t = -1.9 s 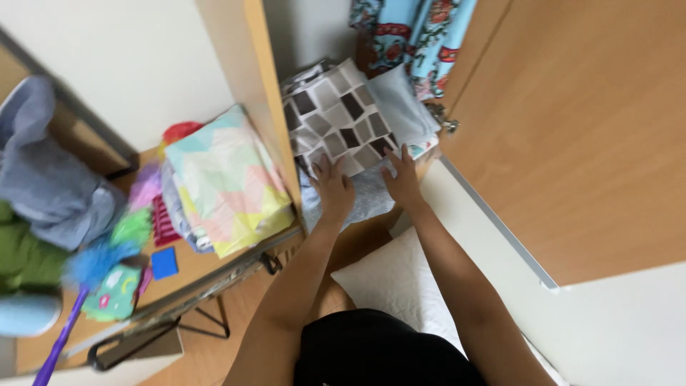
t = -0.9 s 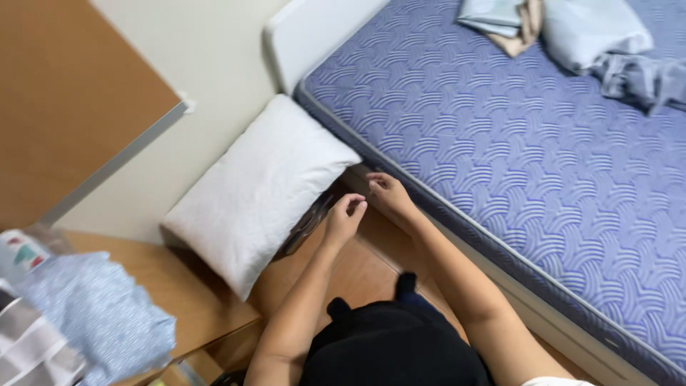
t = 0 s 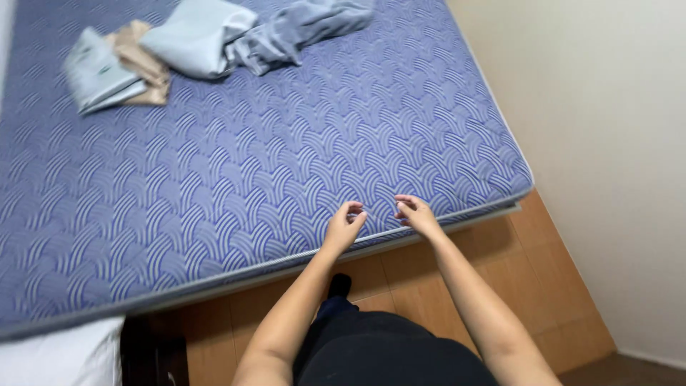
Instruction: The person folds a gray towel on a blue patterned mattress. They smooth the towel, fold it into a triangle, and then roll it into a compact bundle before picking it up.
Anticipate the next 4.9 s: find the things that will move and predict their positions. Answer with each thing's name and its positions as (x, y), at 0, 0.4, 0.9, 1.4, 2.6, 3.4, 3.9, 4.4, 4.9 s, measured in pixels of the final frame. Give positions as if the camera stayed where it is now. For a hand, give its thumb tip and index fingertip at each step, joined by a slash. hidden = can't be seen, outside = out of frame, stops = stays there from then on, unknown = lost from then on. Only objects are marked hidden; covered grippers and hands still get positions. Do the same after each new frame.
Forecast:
gray towel with white trim: (298, 30) (298, 30) (298, 30) (298, 30) (298, 30) (298, 30) (298, 30) (337, 52) (331, 52)
left hand: (365, 213)/(361, 207) (442, 188)/(442, 185) (549, 142)/(546, 136) (568, 86)/(564, 87) (566, 3)/(558, 3) outside (470, 9)/(465, 10) (423, 19)/(413, 14) (409, 25)/(408, 30)
right hand: (399, 203)/(394, 198) (464, 183)/(460, 178) (574, 142)/(565, 139) (605, 88)/(593, 88) outside (506, 13)/(498, 14) (471, 11)/(467, 15) (477, 2)/(471, 7) (465, 0)/(459, 6)

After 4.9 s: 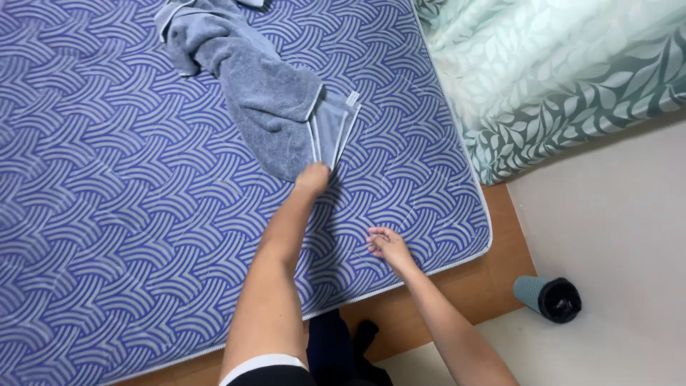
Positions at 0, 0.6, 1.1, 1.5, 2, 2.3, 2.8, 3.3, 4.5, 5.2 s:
gray towel with white trim: (257, 88) (258, 145) (233, 149) (236, 150) (252, 150) (247, 150) (235, 153) (223, 153) (236, 149) (249, 146)
left hand: (324, 172)/(324, 174) (359, 236)/(360, 232) (304, 251)/(302, 246) (209, 254)/(214, 249) (227, 265)/(231, 261) (224, 278)/(230, 274) (221, 285)/(226, 281) (208, 307)/(182, 289) (269, 270)/(264, 258) (293, 208)/(285, 208)
right hand: (373, 236)/(368, 231) (358, 194)/(352, 198) (329, 155)/(329, 152) (314, 191)/(323, 163) (291, 242)/(293, 244) (283, 247)/(279, 245) (273, 243)/(267, 240) (260, 235)/(256, 235) (296, 204)/(306, 207) (328, 74)/(334, 79)

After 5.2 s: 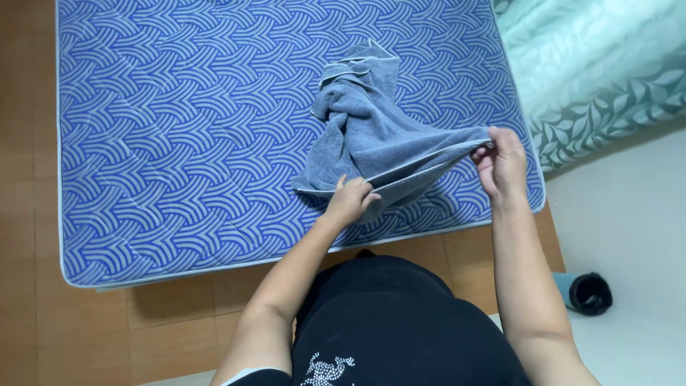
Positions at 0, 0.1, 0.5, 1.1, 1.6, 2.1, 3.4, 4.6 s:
gray towel with white trim: (370, 137) (370, 134) (355, 133) (381, 132) (412, 160) (435, 197) (357, 197) (362, 174)
left hand: (380, 199)/(372, 195) (375, 186)/(367, 184) (371, 169)/(366, 168) (373, 186)/(372, 173) (378, 166)/(386, 160) (401, 239)/(403, 227) (319, 225)/(320, 222) (312, 96)/(321, 97)
right hand: (495, 128)/(496, 134) (503, 126)/(505, 134) (481, 147)/(495, 139) (400, 177)/(405, 178) (442, 225)/(444, 226) (470, 289)/(467, 288) (308, 243)/(335, 220) (338, 256)/(337, 267)

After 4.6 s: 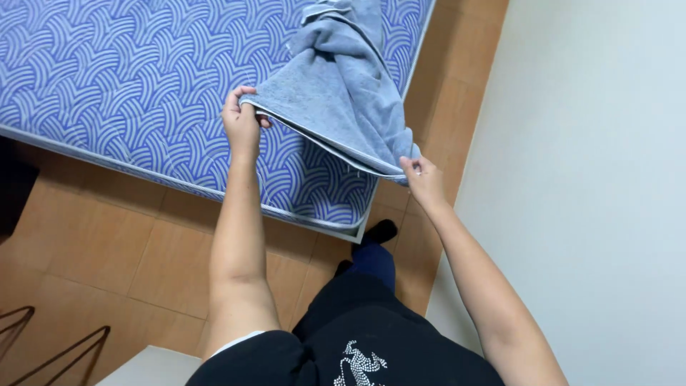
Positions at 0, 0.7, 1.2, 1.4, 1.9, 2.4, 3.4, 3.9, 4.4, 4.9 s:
gray towel with white trim: (343, 96) (303, 130) (299, 126) (297, 127) (267, 100) (293, 108) (275, 122) (249, 139) (227, 127) (270, 130)
left hand: (248, 101)/(253, 92) (214, 102)/(208, 103) (198, 104)/(194, 101) (197, 97)/(193, 95) (153, 63)/(149, 60) (193, 98)/(200, 92) (296, 219)/(300, 218) (290, 146)/(285, 144) (268, 115)/(263, 115) (352, 180)/(367, 173)
right hand: (401, 161)/(408, 170) (295, 214)/(307, 213) (266, 211)/(276, 205) (270, 211)/(277, 206) (231, 179)/(240, 176) (307, 184)/(333, 187) (332, 196)/(337, 198) (342, 135)/(348, 136) (326, 101)/(330, 99) (403, 188)/(396, 183)

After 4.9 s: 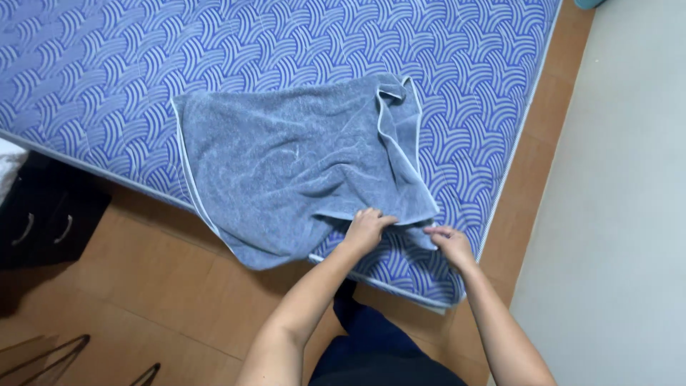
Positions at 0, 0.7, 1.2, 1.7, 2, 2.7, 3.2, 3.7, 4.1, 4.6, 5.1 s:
gray towel with white trim: (300, 166) (248, 182) (200, 207) (186, 209) (214, 196) (222, 208) (240, 178) (293, 153) (280, 158) (280, 168) (292, 161)
left hand: (380, 226)/(396, 220) (333, 277)/(347, 262) (297, 293)/(301, 283) (271, 259)/(267, 254) (297, 240)/(295, 233) (310, 261)/(303, 252) (312, 263)/(308, 258) (371, 224)/(368, 215) (296, 235)/(289, 235) (266, 255)/(260, 257) (259, 261)/(249, 272)
right hand: (432, 237)/(425, 230) (383, 243)/(383, 245) (305, 278)/(308, 281) (337, 202)/(338, 203) (344, 149)/(347, 147) (311, 105)/(312, 105) (336, 40)/(328, 43) outside/(387, 3) (336, 34)/(334, 42) (273, 69)/(265, 46) (267, 103)/(257, 100)

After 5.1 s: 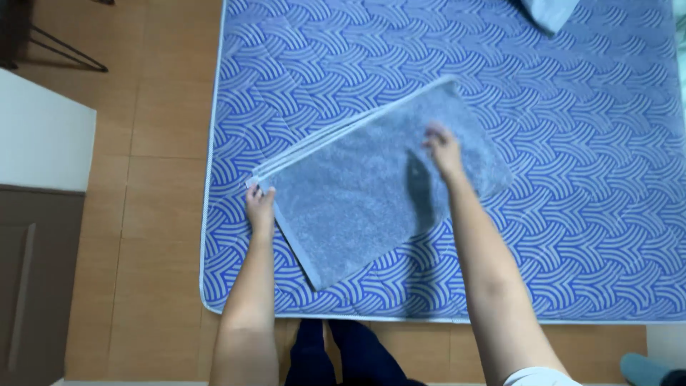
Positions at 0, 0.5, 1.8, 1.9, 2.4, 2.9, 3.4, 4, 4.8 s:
gray towel with white trim: (381, 180) (378, 175) (311, 149) (311, 146) (311, 146) (296, 166) (307, 181) (368, 150) (433, 137)
left hand: (270, 191)/(254, 185) (309, 205)/(301, 204) (210, 165)/(203, 166) (210, 154)/(199, 145) (317, 167)/(310, 144) (336, 166)/(325, 143) (347, 126)/(328, 114) (445, 91)/(435, 74) (477, 186)/(463, 164)
right hand: (431, 135)/(429, 124) (389, 231)/(387, 239) (323, 208)/(326, 210) (330, 203)/(333, 205) (402, 161)/(407, 161) (394, 152)/(414, 153) (406, 167)/(416, 165) (494, 192)/(503, 192) (532, 184)/(534, 183)

